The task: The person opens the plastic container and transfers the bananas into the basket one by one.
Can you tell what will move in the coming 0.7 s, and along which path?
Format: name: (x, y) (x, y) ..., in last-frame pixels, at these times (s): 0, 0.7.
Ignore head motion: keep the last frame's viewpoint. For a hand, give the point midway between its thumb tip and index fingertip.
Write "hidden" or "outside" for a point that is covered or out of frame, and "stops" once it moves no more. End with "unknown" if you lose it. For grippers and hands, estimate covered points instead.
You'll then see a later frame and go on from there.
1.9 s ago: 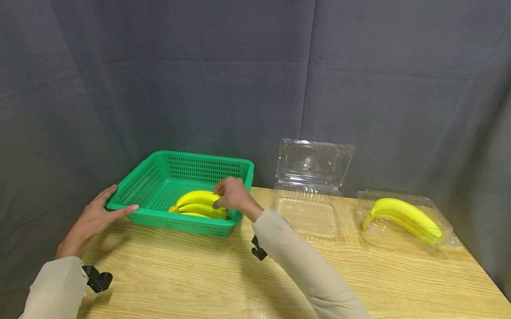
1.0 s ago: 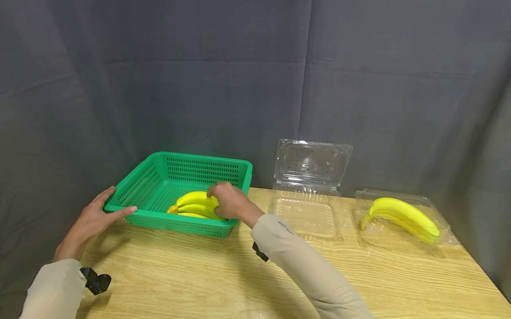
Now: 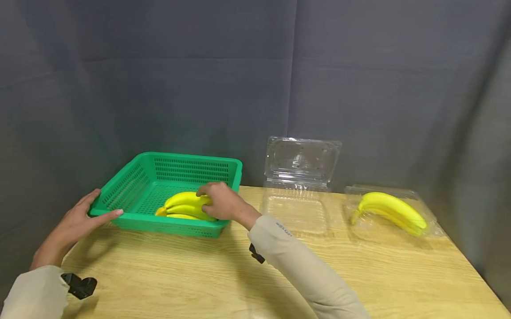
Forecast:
left hand: (118, 197) (111, 184)
right hand: (204, 198) (199, 189)

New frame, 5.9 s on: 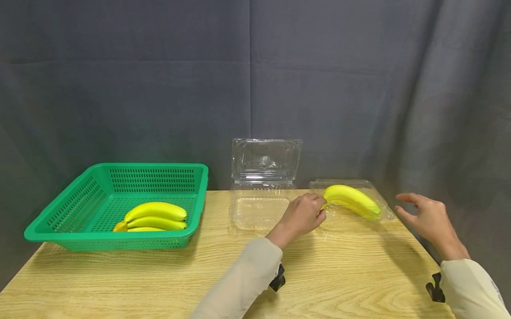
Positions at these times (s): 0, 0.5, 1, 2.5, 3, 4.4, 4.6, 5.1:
left hand: (319, 206) (321, 214) (320, 217) (319, 219) (319, 219) (321, 214) stops
right hand: (390, 201) (387, 210) (386, 212) (383, 217) (383, 218) (385, 221) (385, 220) (381, 219)

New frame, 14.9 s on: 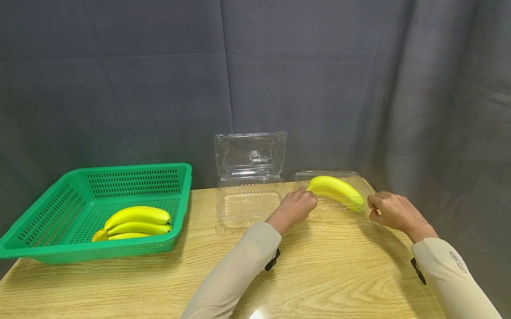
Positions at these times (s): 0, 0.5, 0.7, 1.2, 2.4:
left hand: (304, 204) (303, 202) (304, 200) (306, 196) (309, 184)
right hand: (369, 208) (369, 206) (369, 204) (368, 199) (369, 187)

